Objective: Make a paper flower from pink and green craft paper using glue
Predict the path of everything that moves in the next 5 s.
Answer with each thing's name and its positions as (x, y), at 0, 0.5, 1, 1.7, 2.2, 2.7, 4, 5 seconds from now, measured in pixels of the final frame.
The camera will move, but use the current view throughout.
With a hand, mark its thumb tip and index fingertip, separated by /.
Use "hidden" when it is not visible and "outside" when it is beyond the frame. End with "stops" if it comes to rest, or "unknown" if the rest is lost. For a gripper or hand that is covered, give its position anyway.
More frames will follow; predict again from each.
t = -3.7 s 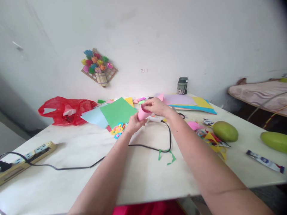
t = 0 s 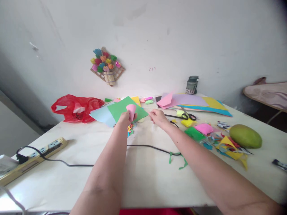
right hand: (148, 113)/(151, 117) (148, 113)/(151, 116) (154, 102)/(158, 113) (150, 104)/(153, 115) (152, 105)/(153, 117) (142, 119)/(147, 119) (153, 112)/(152, 119) (156, 109)/(156, 111)

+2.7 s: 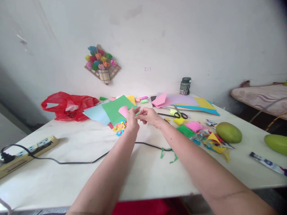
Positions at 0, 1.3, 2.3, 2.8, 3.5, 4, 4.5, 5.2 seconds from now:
white hot glue gun: (151, 118) (151, 118) (151, 118) (151, 118) (151, 118) (151, 118) (151, 116) (138, 105)
left hand: (134, 105)/(138, 109) (145, 108)/(145, 113) (142, 107)/(140, 111) (144, 110)/(142, 116) (156, 118)/(153, 122) (146, 109)/(146, 115) (140, 112)/(139, 115) (149, 108)/(148, 115)
right hand: (135, 116)/(141, 117) (146, 111)/(145, 117) (150, 107)/(150, 110) (151, 103)/(154, 113) (153, 105)/(155, 113) (155, 110)/(158, 115) (156, 117)/(157, 115) (145, 112)/(144, 110)

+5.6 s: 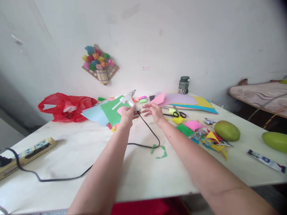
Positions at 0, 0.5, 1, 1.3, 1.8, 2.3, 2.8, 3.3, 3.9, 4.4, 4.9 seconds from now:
white hot glue gun: (129, 99) (125, 97) (128, 95) (130, 95) (137, 93) (143, 100) (145, 104) (147, 108) (144, 106) (141, 109) (145, 113)
thin green paper scraps: (159, 151) (159, 151) (150, 150) (159, 126) (169, 122) hidden hidden hidden hidden hidden hidden
black-handled scissors: (177, 114) (177, 114) (177, 114) (177, 114) (177, 114) (177, 114) (177, 114) (177, 114) (185, 111) stops
yellow clay packet: (178, 120) (178, 120) (178, 120) (178, 120) (178, 120) (178, 120) (185, 118) (191, 118) stops
green clay packet: (184, 130) (184, 130) (184, 130) (184, 130) (184, 130) (184, 130) (195, 126) (198, 127) (195, 126) (194, 130) (194, 130)
pink clay packet: (193, 125) (193, 125) (193, 125) (193, 125) (193, 125) (193, 125) (193, 125) (193, 125) (202, 123) stops
left hand: (137, 103)/(137, 108) (132, 101)/(134, 105) (133, 99)/(135, 102) (134, 99)/(136, 102) (139, 100)/(141, 102) (145, 106)/(146, 109) (148, 111)/(149, 115) (150, 113)/(151, 117) (148, 112)/(150, 116) (150, 113)/(151, 118) (152, 115)/(153, 120)
right hand: (149, 109)/(143, 106) (140, 133)/(135, 130) (149, 146)/(140, 143) (160, 122)/(158, 123) (136, 138)/(133, 130) (152, 120)/(152, 115) (161, 117)/(163, 114) (160, 119)/(163, 114) (154, 114)/(159, 111) (163, 123)/(167, 117) (157, 116)/(157, 121)

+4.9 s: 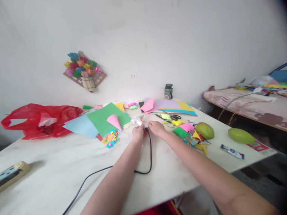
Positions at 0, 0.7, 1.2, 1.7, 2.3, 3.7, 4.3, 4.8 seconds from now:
bunch of small colorful flower cutouts: (111, 139) (111, 139) (111, 139) (111, 138) (114, 140) (120, 136) (129, 135) (129, 136)
left hand: (144, 122)/(145, 126) (146, 126)/(147, 128) (128, 119)/(126, 122) (108, 129)/(105, 131) (115, 134)/(110, 132) (121, 124)/(119, 124) (130, 124)/(128, 124) (129, 129)/(126, 129)
right hand: (148, 122)/(149, 128) (146, 127)/(147, 129) (146, 123)/(147, 122) (120, 138)/(121, 136) (118, 140)/(120, 138) (134, 145)/(135, 141) (132, 129)/(134, 131) (132, 131)/(135, 136)

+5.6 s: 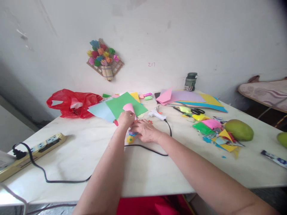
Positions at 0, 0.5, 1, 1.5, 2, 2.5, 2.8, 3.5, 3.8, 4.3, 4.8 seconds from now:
bunch of small colorful flower cutouts: (133, 132) (132, 128) (133, 129) (139, 128) (137, 128) (134, 124) (132, 122) (141, 128) stops
left hand: (134, 115)/(134, 116) (130, 113)/(130, 117) (129, 120)/(127, 122) (133, 124)/(128, 123) (131, 122)/(127, 117) (134, 117)/(131, 115) (132, 115)/(129, 114) (138, 122)/(135, 122) (139, 122)/(136, 122) (144, 121)/(140, 120) (140, 124)/(139, 120)
right hand: (136, 134)/(130, 133) (133, 132)/(130, 130) (136, 120)/(135, 121) (148, 118)/(146, 120) (142, 123)/(141, 120) (132, 139)/(131, 141) (133, 132)/(133, 134) (148, 124)/(143, 124) (148, 126)/(143, 128) (143, 121)/(143, 120) (148, 120)/(146, 120)

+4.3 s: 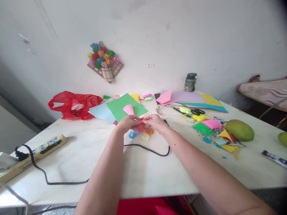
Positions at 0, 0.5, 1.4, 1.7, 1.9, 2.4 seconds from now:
pink paper cone: (129, 109) (129, 109) (129, 109) (129, 109) (128, 109) (134, 104)
left hand: (144, 122)/(140, 122) (140, 125)/(139, 121) (126, 114)/(125, 113) (120, 114)/(119, 113) stops
right hand: (143, 122)/(143, 121) (148, 121)/(146, 121) (146, 116)/(147, 119) (135, 117)/(138, 115) (131, 120)/(132, 110) (139, 114)/(138, 106)

